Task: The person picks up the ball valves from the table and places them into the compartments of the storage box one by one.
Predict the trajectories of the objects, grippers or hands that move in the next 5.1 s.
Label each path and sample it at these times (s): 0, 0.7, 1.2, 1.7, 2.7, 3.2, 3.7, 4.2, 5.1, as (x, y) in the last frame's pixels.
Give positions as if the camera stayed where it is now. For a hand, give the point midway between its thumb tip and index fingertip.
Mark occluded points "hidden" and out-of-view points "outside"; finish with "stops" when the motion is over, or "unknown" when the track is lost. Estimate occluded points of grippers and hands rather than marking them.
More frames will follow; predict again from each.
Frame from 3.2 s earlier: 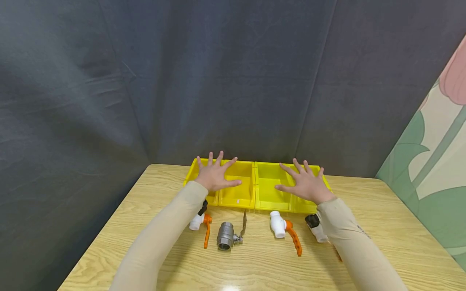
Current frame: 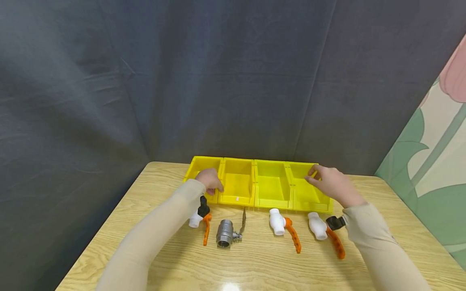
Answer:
white ball valve with orange handle: (322, 230) (322, 230) (322, 230) (322, 230) (321, 229) (321, 230) (321, 230) (321, 222) (316, 183)
right hand: (312, 180) (320, 212) (321, 222) (319, 225) (318, 228) (318, 230) (317, 229) (319, 221) (314, 185)

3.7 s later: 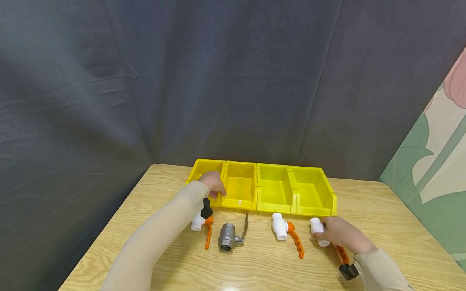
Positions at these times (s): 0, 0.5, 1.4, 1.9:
white ball valve with orange handle: (324, 235) (324, 226) (319, 187) (311, 178)
right hand: (320, 234) (322, 225) (318, 189) (310, 180)

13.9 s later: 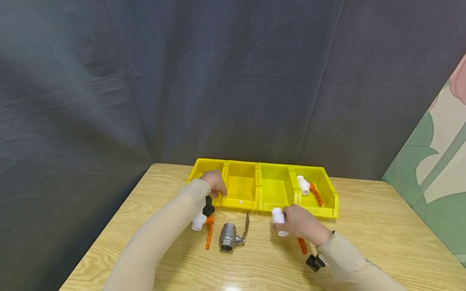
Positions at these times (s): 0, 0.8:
white ball valve with orange handle: (284, 225) (282, 200)
right hand: (283, 225) (281, 203)

